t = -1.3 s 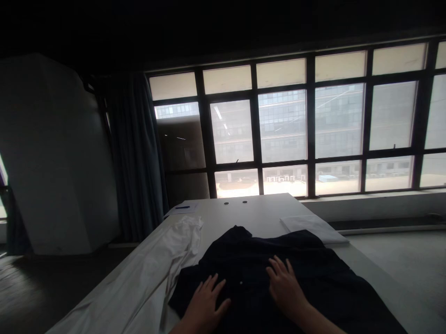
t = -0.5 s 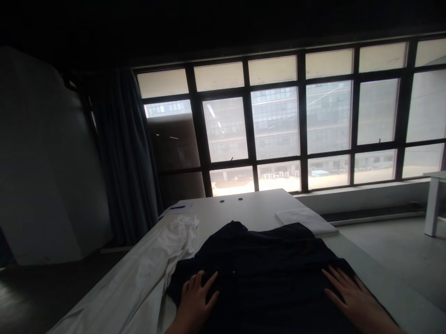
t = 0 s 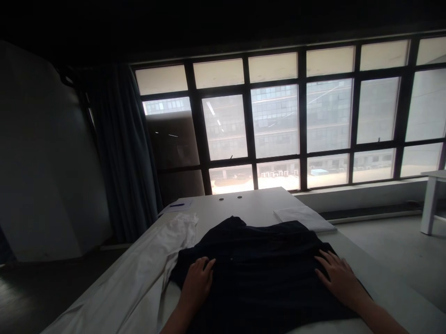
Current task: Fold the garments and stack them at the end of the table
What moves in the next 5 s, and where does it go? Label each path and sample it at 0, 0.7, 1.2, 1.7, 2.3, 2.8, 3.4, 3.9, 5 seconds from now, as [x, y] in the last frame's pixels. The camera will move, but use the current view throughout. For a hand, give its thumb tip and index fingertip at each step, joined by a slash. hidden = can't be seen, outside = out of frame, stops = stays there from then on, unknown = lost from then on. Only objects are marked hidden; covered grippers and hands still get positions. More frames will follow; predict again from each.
left hand: [212, 272]/[217, 261] [242, 329]/[244, 289] [221, 292]/[222, 271] [202, 282]/[215, 276] [203, 278]/[212, 272] [203, 279]/[212, 272] [215, 295]/[212, 269] [220, 288]/[219, 268] [210, 284]/[203, 278]
right hand: [316, 271]/[315, 258] [297, 312]/[292, 283] [289, 281]/[282, 265] [326, 253]/[328, 251] [326, 249]/[326, 249] [331, 253]/[328, 247] [323, 250]/[327, 251] [284, 263]/[284, 251] [320, 271]/[327, 265]

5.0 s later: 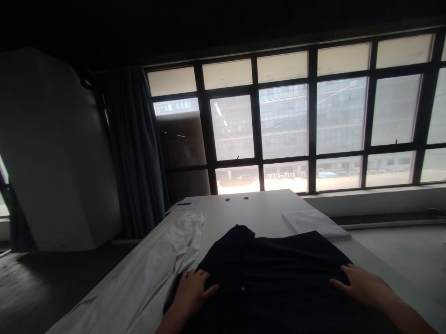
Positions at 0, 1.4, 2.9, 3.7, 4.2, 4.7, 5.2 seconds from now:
dark navy shirt: [272, 284] [272, 284] [276, 279] stops
left hand: [218, 285]/[211, 279] [217, 249]/[213, 245] [217, 299]/[218, 268] [221, 299]/[224, 271] outside/[246, 295] [220, 295]/[230, 307] [225, 299]/[223, 309]
right hand: [333, 279]/[341, 273] [322, 246]/[319, 246] [351, 274]/[352, 257] [317, 270]/[321, 253] [256, 330]/[259, 325] outside [253, 326]/[249, 287]

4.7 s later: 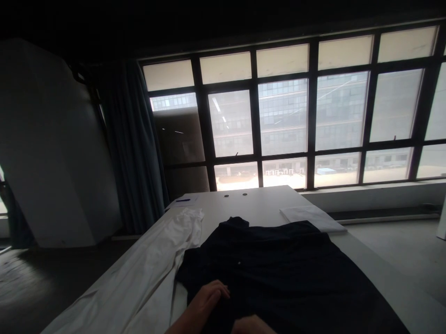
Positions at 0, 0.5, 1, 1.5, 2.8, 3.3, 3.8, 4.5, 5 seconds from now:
dark navy shirt: [274, 273] [275, 271] [275, 268] [276, 268] [273, 271] [273, 270] [271, 267] stops
left hand: [218, 289]/[228, 299] [224, 293]/[222, 302] [218, 308]/[220, 299] outside/[245, 326] unknown
right hand: outside [251, 318]/[247, 281] [252, 300]/[252, 279] [258, 284]/[255, 281] [256, 325]/[253, 327] [275, 318]/[262, 304] [367, 310]/[352, 296] [347, 260]/[342, 260] [348, 269]/[345, 266]

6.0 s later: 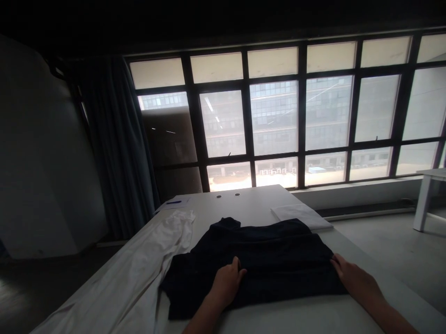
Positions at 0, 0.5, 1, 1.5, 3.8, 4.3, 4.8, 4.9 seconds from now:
dark navy shirt: [259, 263] [259, 264] [259, 264] [261, 264] [260, 291] stops
left hand: [244, 269]/[240, 268] [243, 267]/[238, 270] [248, 266]/[246, 267] [268, 297]/[268, 271] [215, 247]/[213, 245] [216, 251]/[213, 251] stops
right hand: [333, 260]/[334, 264] [333, 261]/[335, 267] [330, 263]/[328, 264] [303, 282]/[296, 262] [252, 256]/[251, 257] unknown

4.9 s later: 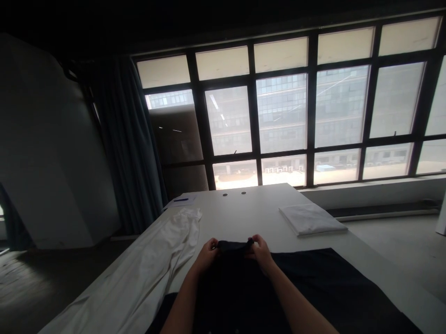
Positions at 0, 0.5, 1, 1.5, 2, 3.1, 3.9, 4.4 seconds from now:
left hand: [222, 248]/[219, 248] [213, 255]/[217, 255] [211, 253]/[215, 251] [217, 252]/[216, 254] [217, 255]/[216, 257] [218, 247]/[219, 245] [240, 259]/[234, 245] [235, 256]/[232, 244]
right hand: [248, 244]/[248, 241] [247, 252]/[245, 249] [229, 281]/[227, 273] [231, 276]/[229, 278] [251, 256]/[250, 250] [243, 252]/[241, 249] [247, 246]/[247, 244] [252, 250]/[252, 238]

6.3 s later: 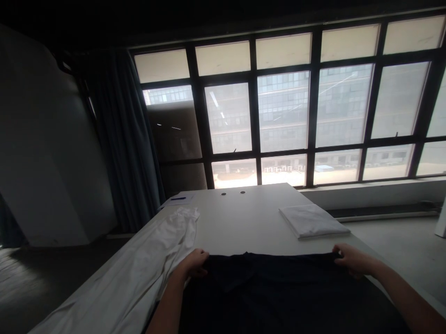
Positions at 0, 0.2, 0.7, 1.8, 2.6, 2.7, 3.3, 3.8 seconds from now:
dark navy shirt: [268, 294] [269, 292] [270, 280] [270, 294] [271, 298] stops
left hand: [211, 255]/[208, 257] [215, 256]/[208, 258] [215, 240]/[213, 242] [241, 269]/[245, 270] [248, 282]/[252, 284] [253, 287]/[253, 287] [264, 313]/[269, 290] [276, 323]/[275, 285]
right hand: [331, 259]/[334, 253] [329, 256]/[331, 253] [325, 233]/[322, 230] [350, 276]/[343, 272] [358, 278]/[354, 280] [355, 272]/[354, 278] [351, 267]/[358, 275] [352, 268]/[356, 273]

